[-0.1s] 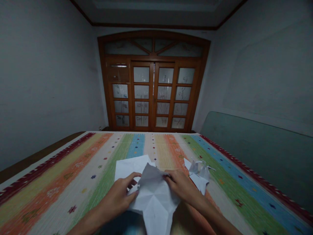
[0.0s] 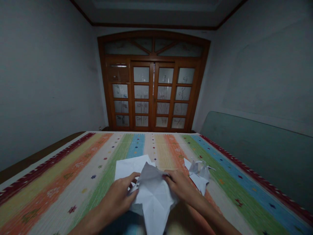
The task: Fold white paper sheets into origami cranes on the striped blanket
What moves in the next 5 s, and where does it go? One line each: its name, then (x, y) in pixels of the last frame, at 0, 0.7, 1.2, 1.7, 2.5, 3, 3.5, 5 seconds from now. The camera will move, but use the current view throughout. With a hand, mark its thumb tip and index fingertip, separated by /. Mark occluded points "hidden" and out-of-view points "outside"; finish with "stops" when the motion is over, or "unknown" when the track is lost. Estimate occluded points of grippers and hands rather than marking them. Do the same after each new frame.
white origami crane paper: (153, 193) (146, 193) (140, 191) (140, 178) (139, 174) (139, 179) stops
white origami crane paper: (196, 176) (196, 176) (196, 176) (196, 176) (196, 176) (196, 176) (196, 176) (178, 173)
left hand: (136, 191)/(143, 179) (130, 174)/(128, 177) (127, 170)/(132, 168) (126, 168)/(127, 165) (124, 183)/(128, 166) (121, 195)/(136, 177) (132, 188)/(138, 175) (133, 189)/(137, 177)
right hand: (164, 177)/(160, 184) (163, 175)/(165, 172) (159, 178)/(155, 179) (158, 176)/(155, 164) (160, 180)/(155, 173) (158, 188)/(150, 182) (157, 192)/(150, 182) (181, 160)/(176, 156)

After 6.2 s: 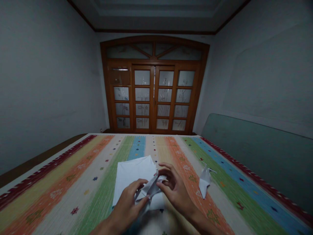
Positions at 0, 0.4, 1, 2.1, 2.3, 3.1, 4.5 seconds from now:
white origami crane paper: (152, 187) (150, 189) (148, 189) (147, 189) (147, 190) (149, 196) (150, 196)
left hand: (149, 195)/(151, 187) (146, 191)/(148, 191) (143, 183)/(150, 181) (148, 187)/(147, 188) (146, 184)/(143, 191) (148, 188)/(145, 198) (146, 204)/(151, 181)
right hand: (156, 183)/(159, 167) (155, 185)/(157, 169) (151, 195)/(161, 165) (151, 193)/(152, 183) (150, 193)/(154, 184) (153, 185)/(155, 183) (154, 185)/(155, 186)

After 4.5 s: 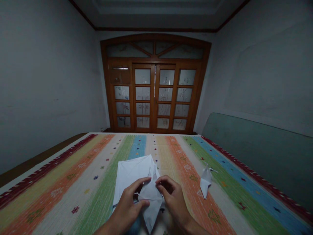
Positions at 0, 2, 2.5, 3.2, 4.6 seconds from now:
white origami crane paper: (151, 196) (146, 180) (145, 182) (148, 178) (144, 181)
left hand: (147, 204)/(152, 181) (131, 178)/(129, 177) (136, 176)/(135, 168) (135, 174)/(129, 163) (129, 162)/(129, 161)
right hand: (155, 184)/(156, 186) (161, 179)/(165, 181) (162, 178)/(165, 174) (168, 171)/(172, 169) (164, 173)/(165, 169)

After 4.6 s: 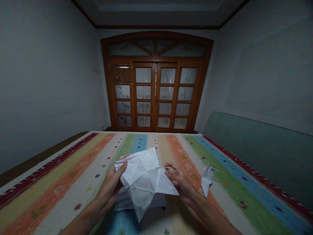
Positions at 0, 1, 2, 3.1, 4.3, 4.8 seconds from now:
white origami crane paper: (145, 179) (142, 172) (137, 176) (141, 176) stops
white origami crane: (207, 180) (207, 180) (207, 180) (207, 180) (207, 182) (200, 173)
left hand: (130, 161)/(130, 159) (127, 169)/(123, 160) (121, 176)/(127, 172) (131, 183)/(135, 171) (132, 185)/(135, 172) (133, 187)/(136, 173)
right hand: (166, 171)/(167, 168) (156, 180)/(157, 162) (155, 183)/(149, 182) (148, 172)/(149, 162) (199, 172)/(203, 177) (201, 176)/(202, 175)

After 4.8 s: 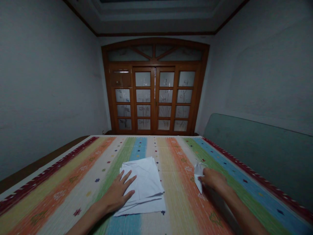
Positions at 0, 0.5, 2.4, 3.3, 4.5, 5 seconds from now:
white origami crane: (199, 176) (193, 174) (154, 195) (149, 194) (150, 199) (150, 201)
left hand: (133, 191)/(136, 177) (134, 182)/(138, 176) (155, 203)/(155, 189) (157, 202)/(158, 190) (153, 199)/(148, 201) (150, 201)/(148, 202)
right hand: (201, 179)/(202, 178) (195, 174)/(195, 171) (153, 194)/(152, 186) (150, 196)/(154, 190) (148, 198)/(153, 199) (147, 203)/(154, 200)

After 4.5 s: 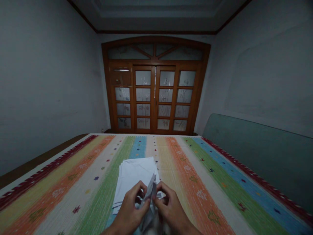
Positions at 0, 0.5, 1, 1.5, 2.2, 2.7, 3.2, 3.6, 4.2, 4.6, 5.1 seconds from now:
white origami crane: (149, 197) (150, 199) (150, 201) (150, 200) (148, 205) (148, 199) (150, 198) (151, 198) (149, 193) stops
left hand: (152, 197)/(148, 199) (150, 199)/(147, 200) (150, 193)/(147, 197) (148, 188)/(145, 194) (148, 192)/(149, 195) (145, 193)/(151, 199) (150, 196)/(149, 192) (148, 195)/(152, 197) (147, 188)/(148, 184) (149, 193)/(149, 187) (148, 192)/(147, 186)
right hand: (147, 197)/(152, 197) (147, 201)/(153, 198) (154, 196)/(155, 197) (154, 196)/(155, 185) (154, 202)/(150, 198) (153, 195)/(156, 192) (153, 193)/(156, 193) (147, 211)/(149, 184) (154, 193)/(153, 177) (154, 191)/(154, 183) (151, 196)/(156, 187)

